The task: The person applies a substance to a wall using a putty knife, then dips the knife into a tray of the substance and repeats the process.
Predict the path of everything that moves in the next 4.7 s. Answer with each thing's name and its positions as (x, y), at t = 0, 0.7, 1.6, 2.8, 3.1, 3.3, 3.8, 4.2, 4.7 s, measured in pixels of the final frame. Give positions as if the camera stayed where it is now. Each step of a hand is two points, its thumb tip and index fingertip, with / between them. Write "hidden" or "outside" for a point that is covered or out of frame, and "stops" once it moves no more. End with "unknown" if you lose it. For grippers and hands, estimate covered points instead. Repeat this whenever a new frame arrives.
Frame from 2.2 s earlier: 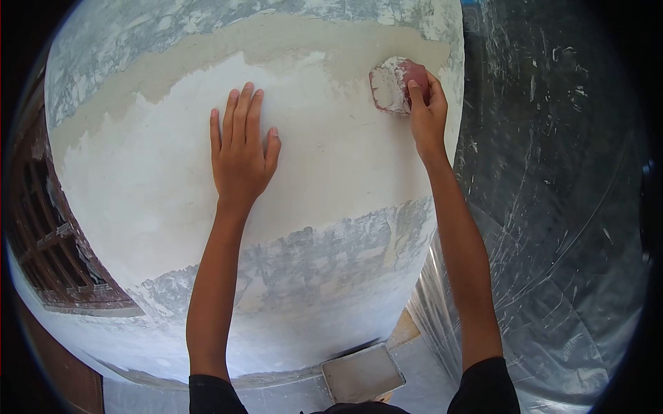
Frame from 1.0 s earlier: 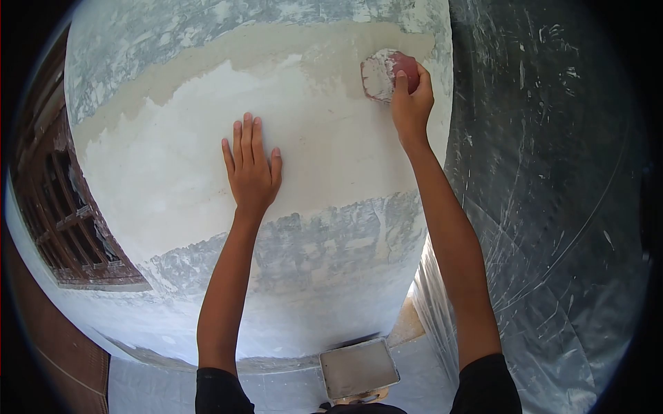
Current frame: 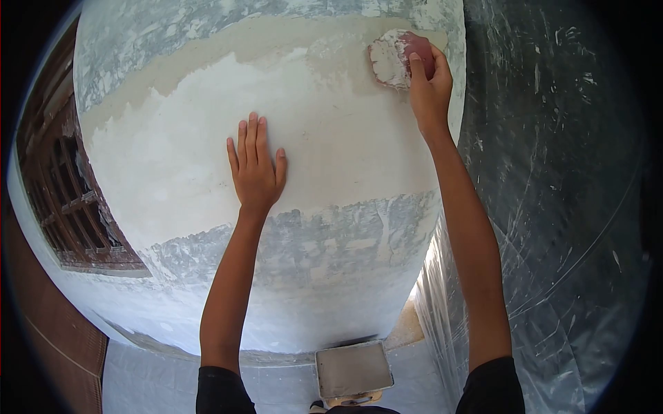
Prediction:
red plastic putty knife: (400, 59) (394, 70) (424, 76) (384, 68) (400, 70) (385, 74) (385, 78) (413, 65) (385, 63)
right hand: (412, 54)/(420, 43) (404, 68)/(415, 55) (430, 73)/(440, 64) (393, 65)/(403, 52) (407, 68)/(417, 57) (404, 70)/(413, 57) (409, 70)/(418, 57) (419, 63)/(429, 51) (398, 62)/(406, 49)

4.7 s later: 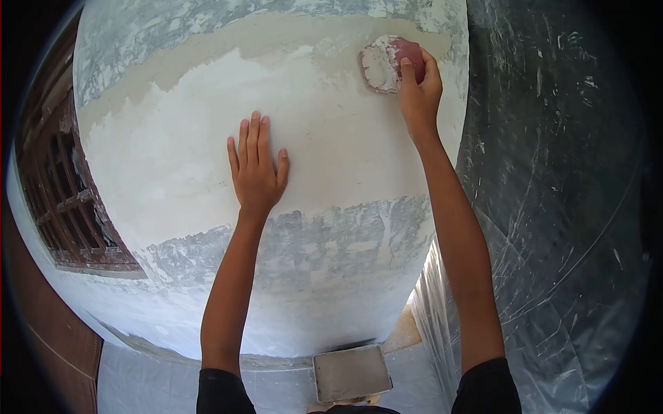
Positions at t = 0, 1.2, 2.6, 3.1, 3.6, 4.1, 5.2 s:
red plastic putty knife: (391, 64) (399, 64) (394, 66) (389, 66) (419, 70) (392, 86) (346, 336)
right hand: (404, 63)/(411, 51) (416, 62)/(422, 52) (405, 62)/(411, 51) (406, 61)/(412, 49) (427, 66)/(434, 57) (409, 85)/(420, 71) (353, 334)/(355, 325)

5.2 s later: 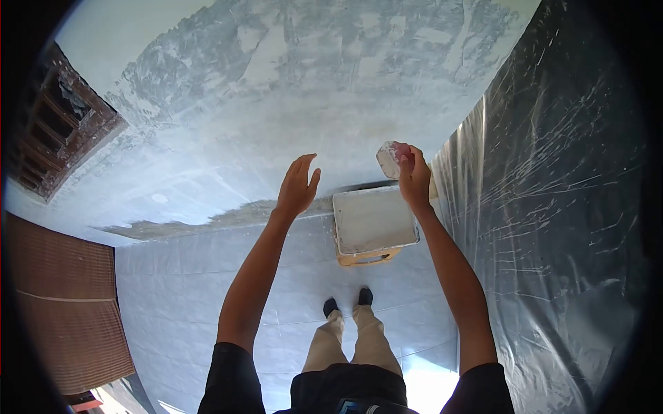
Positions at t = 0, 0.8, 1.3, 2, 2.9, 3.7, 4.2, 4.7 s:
red plastic putty knife: (394, 159) (381, 235) (374, 236) (368, 242) (369, 243) (369, 241) (365, 239) (362, 190)
left hand: (318, 171)/(315, 156) (339, 257)/(332, 249) unknown
right hand: (404, 157)/(406, 146) (386, 233)/(388, 227) (380, 233)/(377, 227) (375, 239)/(369, 236) (376, 242)/(370, 239) (374, 236)/(369, 235) (366, 232)/(363, 231) (374, 189)/(366, 184)

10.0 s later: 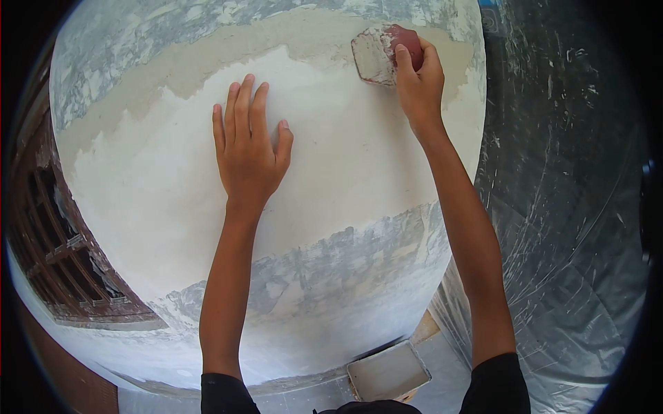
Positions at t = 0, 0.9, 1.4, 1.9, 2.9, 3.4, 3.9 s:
red plastic putty knife: (385, 55) (411, 63) (408, 69) (413, 59) (411, 65) (397, 63) (382, 61)
right hand: (403, 48)/(407, 42) (421, 56)/(426, 49) (426, 60)/(432, 53) (432, 56)/(438, 50) (427, 58)/(431, 50) (417, 56)/(420, 46) (395, 52)/(400, 44)

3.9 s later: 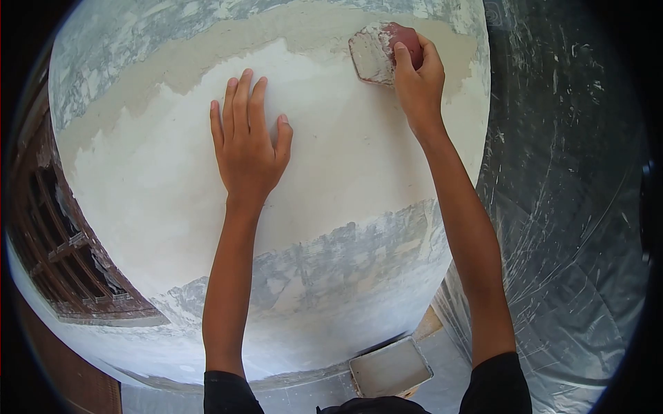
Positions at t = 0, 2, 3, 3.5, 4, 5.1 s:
red plastic putty knife: (383, 53) (410, 46) (406, 52) (416, 56) (406, 53) (406, 53)
right hand: (396, 43)/(402, 36) (418, 38)/(426, 32) (417, 45)/(420, 40) (429, 48)/(433, 42) (429, 47)/(434, 39) (418, 46)/(423, 37)

